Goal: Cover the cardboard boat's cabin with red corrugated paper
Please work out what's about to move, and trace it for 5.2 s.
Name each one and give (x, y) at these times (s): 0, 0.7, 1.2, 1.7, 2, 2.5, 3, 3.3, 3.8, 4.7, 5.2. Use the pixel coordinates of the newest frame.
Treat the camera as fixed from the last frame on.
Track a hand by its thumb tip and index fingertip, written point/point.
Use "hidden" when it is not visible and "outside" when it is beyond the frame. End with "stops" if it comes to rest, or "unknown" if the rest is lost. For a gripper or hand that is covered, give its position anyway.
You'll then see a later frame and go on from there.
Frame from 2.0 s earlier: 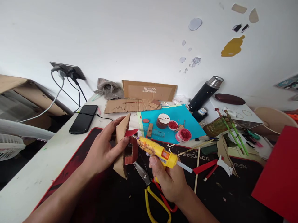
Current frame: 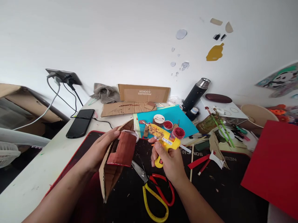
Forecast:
cardboard boat with red-brown cabin: (119, 156) (124, 163) (126, 162) (129, 160) (131, 159) (128, 163) (124, 170) stops
yellow hot glue gun: (164, 139) (160, 142) (160, 142) (160, 140) (160, 140) (151, 144) (146, 148) (145, 147) (148, 145) (145, 147) (143, 148)
left hand: (123, 128)/(129, 127) (131, 134)/(138, 133) unknown
right hand: (155, 139)/(148, 143) (153, 142)/(143, 151) (153, 141)/(140, 146) (154, 139)/(154, 162) (153, 139)/(153, 157) (144, 144)/(136, 146) (138, 148)/(141, 162) (138, 148)/(146, 169) (141, 144)/(146, 164) (138, 148)/(143, 168) (135, 149)/(144, 170)

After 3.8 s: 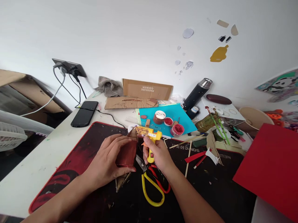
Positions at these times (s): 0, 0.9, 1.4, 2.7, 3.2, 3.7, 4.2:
cardboard boat with red-brown cabin: (126, 157) (127, 156) (126, 157) (106, 148) (107, 147) (109, 145) (140, 145)
yellow hot glue gun: (150, 136) (147, 138) (144, 138) (151, 137) (108, 148) (95, 150) (95, 150)
left hand: (135, 169)/(132, 141) (137, 166)/(130, 140) (138, 170)/(129, 137) (114, 154)/(99, 127) unknown
right hand: (143, 135)/(146, 154) (140, 138)/(143, 158) (138, 139)/(144, 160) (143, 138)/(145, 147) (108, 155)/(117, 147) (129, 138)/(127, 139) (149, 135)/(147, 131)

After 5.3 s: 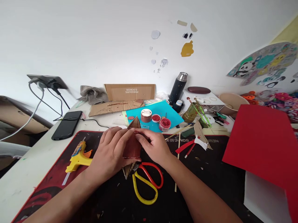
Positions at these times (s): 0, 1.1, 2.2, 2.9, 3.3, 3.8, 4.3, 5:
cardboard boat with red-brown cabin: (132, 147) (131, 154) (130, 131) (118, 132) (125, 137) (125, 139) (125, 143) (124, 142)
left hand: (139, 152)/(135, 128) (129, 175)/(127, 128) (112, 129)/(115, 118) (101, 119)/(113, 117) (110, 123)/(120, 124) (111, 124)/(121, 126) (110, 120)/(127, 125) (111, 121)/(129, 125)
right hand: (136, 134)/(131, 129) (148, 123)/(143, 134) (151, 120)/(146, 128) (139, 131)/(138, 125) (130, 144)/(131, 133) (131, 142)/(131, 133) (136, 138)/(135, 139) (137, 137)/(132, 139)

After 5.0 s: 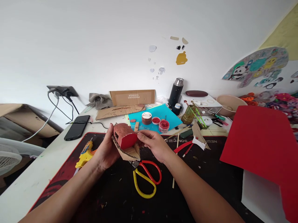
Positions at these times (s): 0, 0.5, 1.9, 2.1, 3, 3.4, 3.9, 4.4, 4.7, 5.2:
left hand: (114, 122)/(131, 126) (114, 121)/(129, 127) (116, 125)/(121, 128) (115, 124)/(120, 127) (116, 125)/(122, 131) (116, 124)/(122, 130) stops
right hand: (136, 134)/(132, 137) (135, 134)/(131, 135) (130, 141)/(131, 130) (129, 144)/(129, 130) (128, 144)/(129, 132) (129, 144)/(129, 131) (129, 144)/(129, 130) (133, 136)/(131, 131) (135, 135)/(131, 131) (136, 131)/(133, 131)

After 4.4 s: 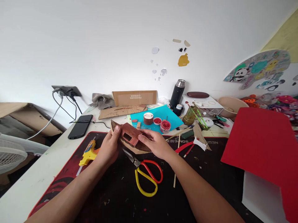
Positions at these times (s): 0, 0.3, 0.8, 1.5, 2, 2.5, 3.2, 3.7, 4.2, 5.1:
right hand: (136, 135)/(133, 131) (137, 134)/(133, 131) (139, 131)/(135, 131) (139, 131)/(135, 134) (141, 128)/(137, 136) (140, 130)/(139, 139) (136, 135)/(135, 135) (131, 147)/(131, 138) (131, 148)/(131, 138) (129, 148)/(130, 140)

